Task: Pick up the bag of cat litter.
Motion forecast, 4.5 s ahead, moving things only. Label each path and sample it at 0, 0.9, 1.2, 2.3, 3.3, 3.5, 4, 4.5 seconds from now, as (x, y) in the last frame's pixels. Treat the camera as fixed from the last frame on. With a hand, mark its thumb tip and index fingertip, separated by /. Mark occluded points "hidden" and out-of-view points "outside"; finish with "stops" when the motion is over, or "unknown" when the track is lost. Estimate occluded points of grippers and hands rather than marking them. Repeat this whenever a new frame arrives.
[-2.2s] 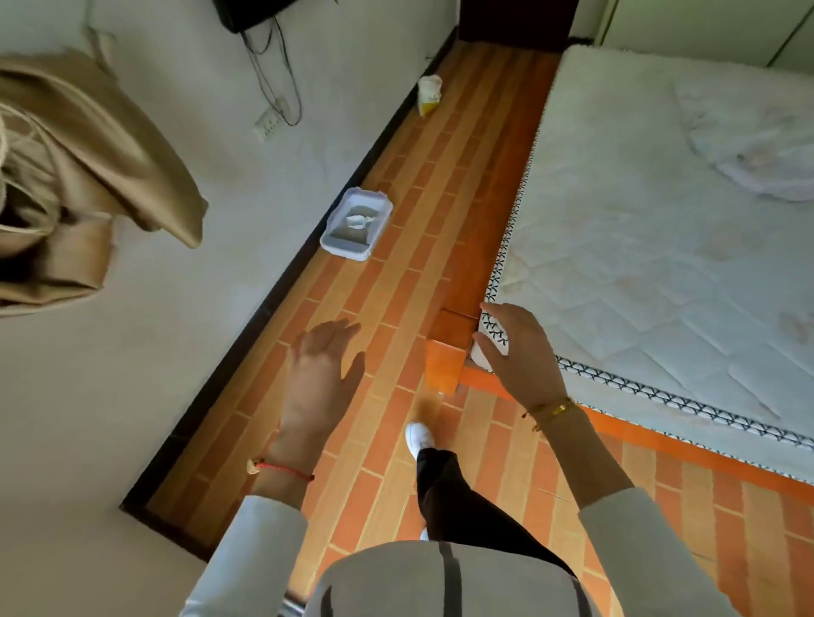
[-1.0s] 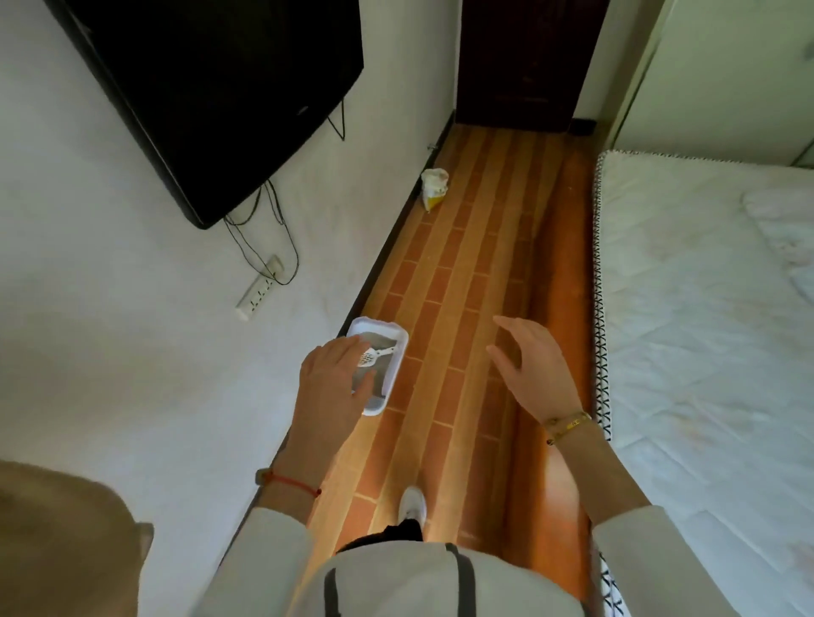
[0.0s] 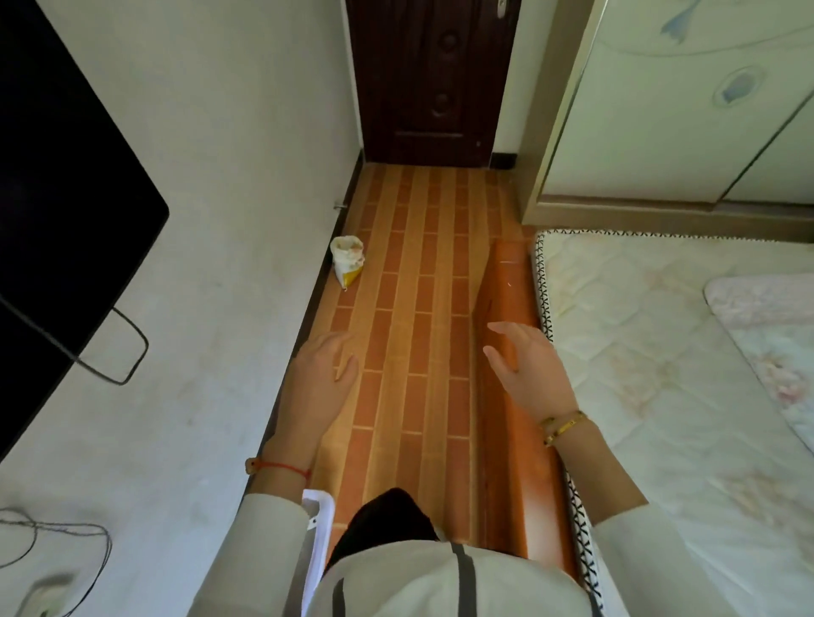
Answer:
white and yellow cat litter bag: (347, 260) (347, 260) (347, 260) (347, 260) (347, 260) (344, 256) (341, 258) (336, 232)
left hand: (353, 356)/(351, 333) (362, 134)/(358, 129) (366, 111)/(359, 111) (323, 113)/(313, 115) (335, 230)/(335, 240) (338, 241)/(338, 253) (335, 251)/(338, 255) (327, 224)/(330, 229)
right hand: (488, 349)/(491, 328) (434, 124)/(433, 115) (423, 98)/(420, 94) (351, 91)/(344, 90) (344, 220)/(343, 220) (343, 234)/(348, 232) (341, 232)/(345, 228) (337, 204)/(341, 203)

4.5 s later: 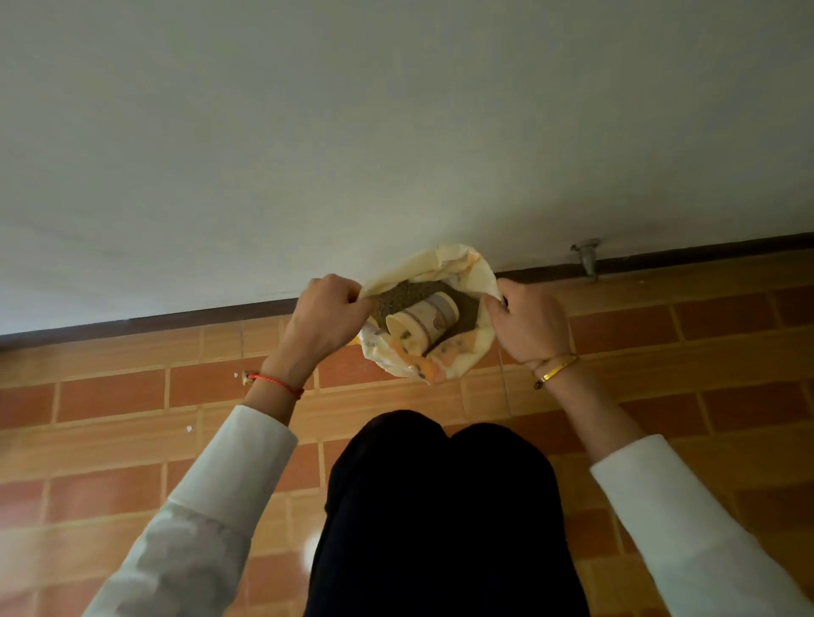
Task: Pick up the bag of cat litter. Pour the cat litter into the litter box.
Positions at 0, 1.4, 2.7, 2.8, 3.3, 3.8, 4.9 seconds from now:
white and yellow cat litter bag: (429, 314) hidden hidden hidden hidden outside outside

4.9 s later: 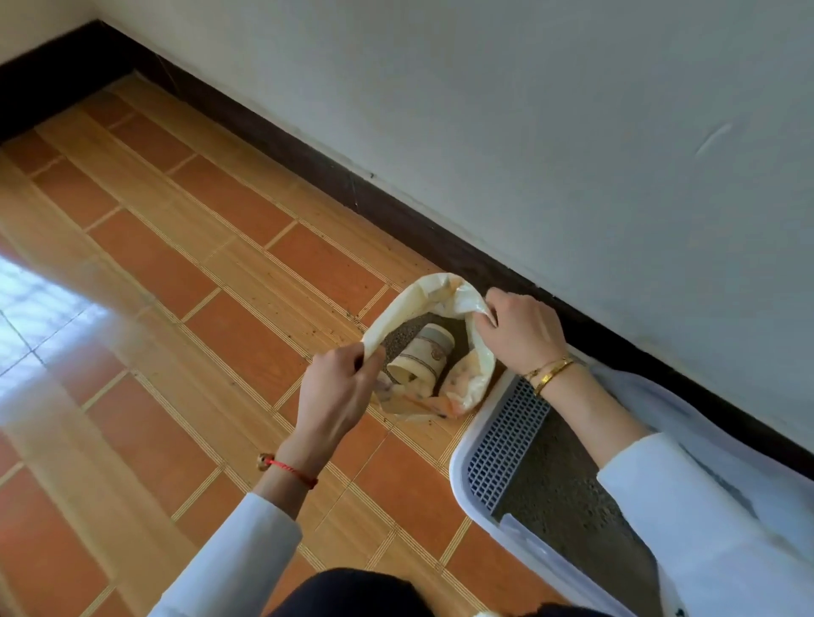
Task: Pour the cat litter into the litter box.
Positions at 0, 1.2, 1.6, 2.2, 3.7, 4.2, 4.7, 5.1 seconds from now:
white and yellow cat litter bag: (429, 347) (430, 362) (440, 374) (456, 376) (472, 391) stops
paper cup: (422, 357) (432, 347) (428, 378) (461, 391) (678, 459) (686, 451) (680, 457) (690, 441)
left hand: (381, 345)/(364, 382) (393, 373)/(372, 409) (410, 388)/(384, 421) (424, 379)/(399, 417) (448, 385)/(425, 425) (450, 387)/(428, 426) (451, 386)/(433, 429) (448, 386)/(425, 424)
right hand: (478, 307)/(494, 316) (429, 371)/(462, 309) (415, 404)/(445, 371) (475, 414)/(485, 372) (668, 487)/(717, 432) (668, 486)/(736, 423) (669, 497)/(730, 421) (664, 478)/(731, 412)

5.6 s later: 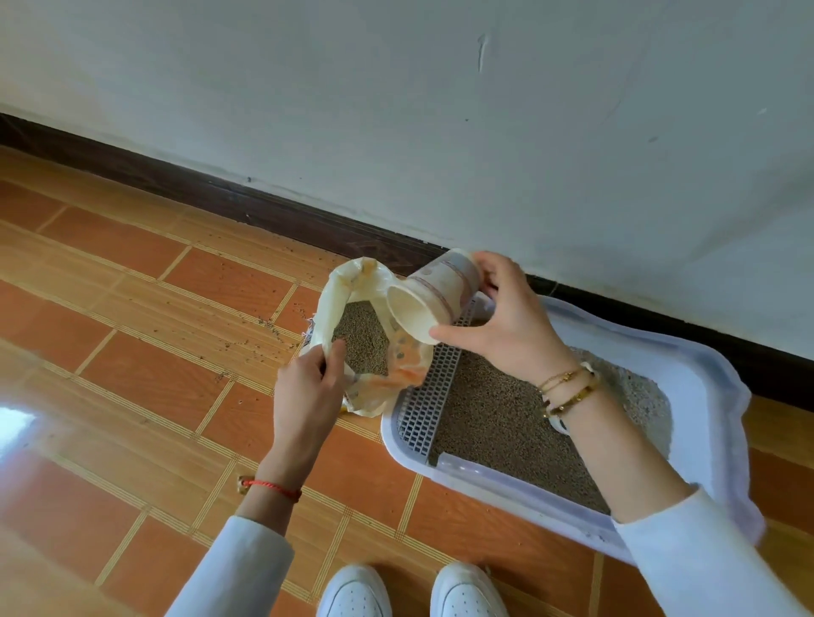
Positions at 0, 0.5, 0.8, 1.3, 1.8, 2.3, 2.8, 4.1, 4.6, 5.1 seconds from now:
white and yellow cat litter bag: (364, 338) (343, 325) (342, 323) (346, 324) (355, 332) (378, 341) (379, 341) (366, 335) (338, 327) (343, 323)
paper cup: (434, 295) (346, 331) (339, 345) (351, 347) (386, 325) (544, 349) (555, 355) (423, 280) (342, 324) (341, 333)
left hand: (342, 341)/(331, 387) (315, 335)/(302, 380) (314, 339)/(299, 382) (323, 342)/(307, 385) (333, 334)/(320, 380) (360, 335)/(349, 381) (357, 338)/(340, 383) (334, 339)/(322, 386) (321, 334)/(303, 377) (322, 334)/(303, 376)
right hand: (429, 333)/(467, 256) (367, 348)/(345, 293) (358, 342)/(337, 302) (350, 358)/(364, 322) (400, 328)/(411, 312) (522, 365)/(567, 323) (535, 368)/(582, 321) (408, 304)/(450, 234) (336, 354)/(341, 282) (347, 352)/(344, 302)

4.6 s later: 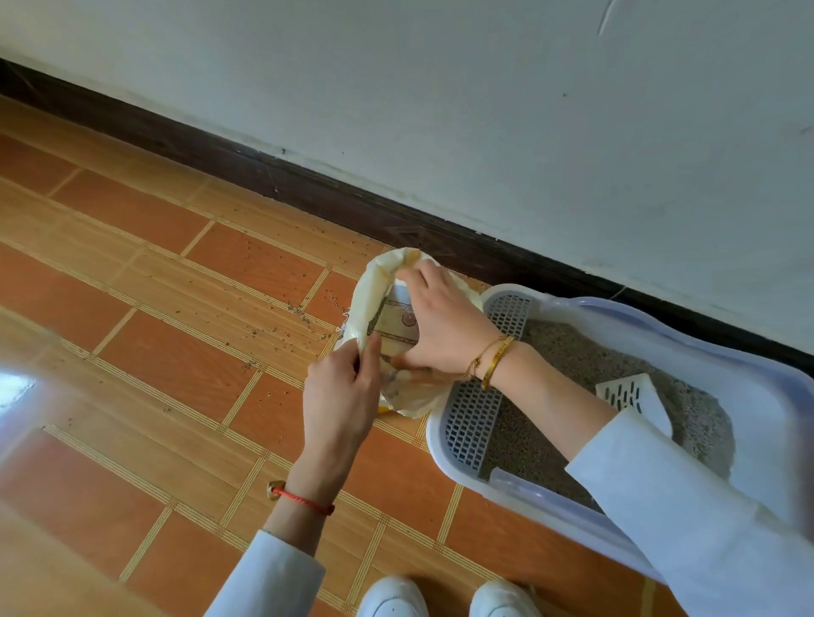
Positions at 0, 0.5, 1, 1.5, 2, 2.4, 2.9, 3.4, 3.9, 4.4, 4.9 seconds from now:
white and yellow cat litter bag: (397, 328) (400, 323) (403, 330) (419, 332) (431, 347) (434, 350) (437, 351) (433, 349) (405, 337) (390, 339) (402, 334)
paper cup: (398, 324) (392, 333) (398, 349) (424, 336) (566, 370) (617, 385) (653, 359) (617, 304) (414, 327) (379, 340) (379, 340)
left hand: (377, 335)/(358, 383) (375, 334)/(355, 380) (375, 344)/(352, 391) (383, 337)/(363, 388) (392, 338)/(374, 390) (400, 340)/(391, 390) (403, 343)/(388, 393) (391, 340)/(379, 394) (374, 341)/(355, 393) (367, 344)/(354, 396) (357, 341)/(342, 390)
right hand: (389, 357)/(395, 275) (394, 350)/(393, 296) (391, 372)/(403, 324) (448, 336)/(441, 309) (585, 397)/(597, 330) (621, 423)/(646, 343) (646, 401)/(695, 317) (606, 337)/(677, 262) (402, 362)/(425, 278) (403, 308)/(407, 287) (436, 284)/(438, 281)

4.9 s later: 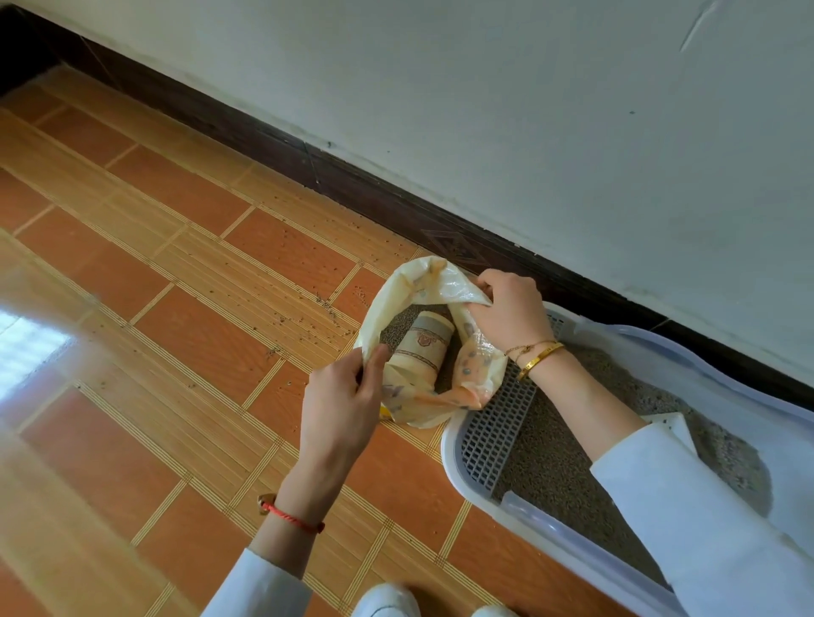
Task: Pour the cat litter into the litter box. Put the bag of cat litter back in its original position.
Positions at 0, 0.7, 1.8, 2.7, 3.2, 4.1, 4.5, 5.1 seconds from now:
white and yellow cat litter bag: (429, 343) (332, 275) hidden hidden hidden hidden hidden hidden
left hand: (383, 346)/(363, 393) (214, 272)/(180, 352) unknown
right hand: (468, 296)/(470, 293) (424, 228)/(426, 224) unknown

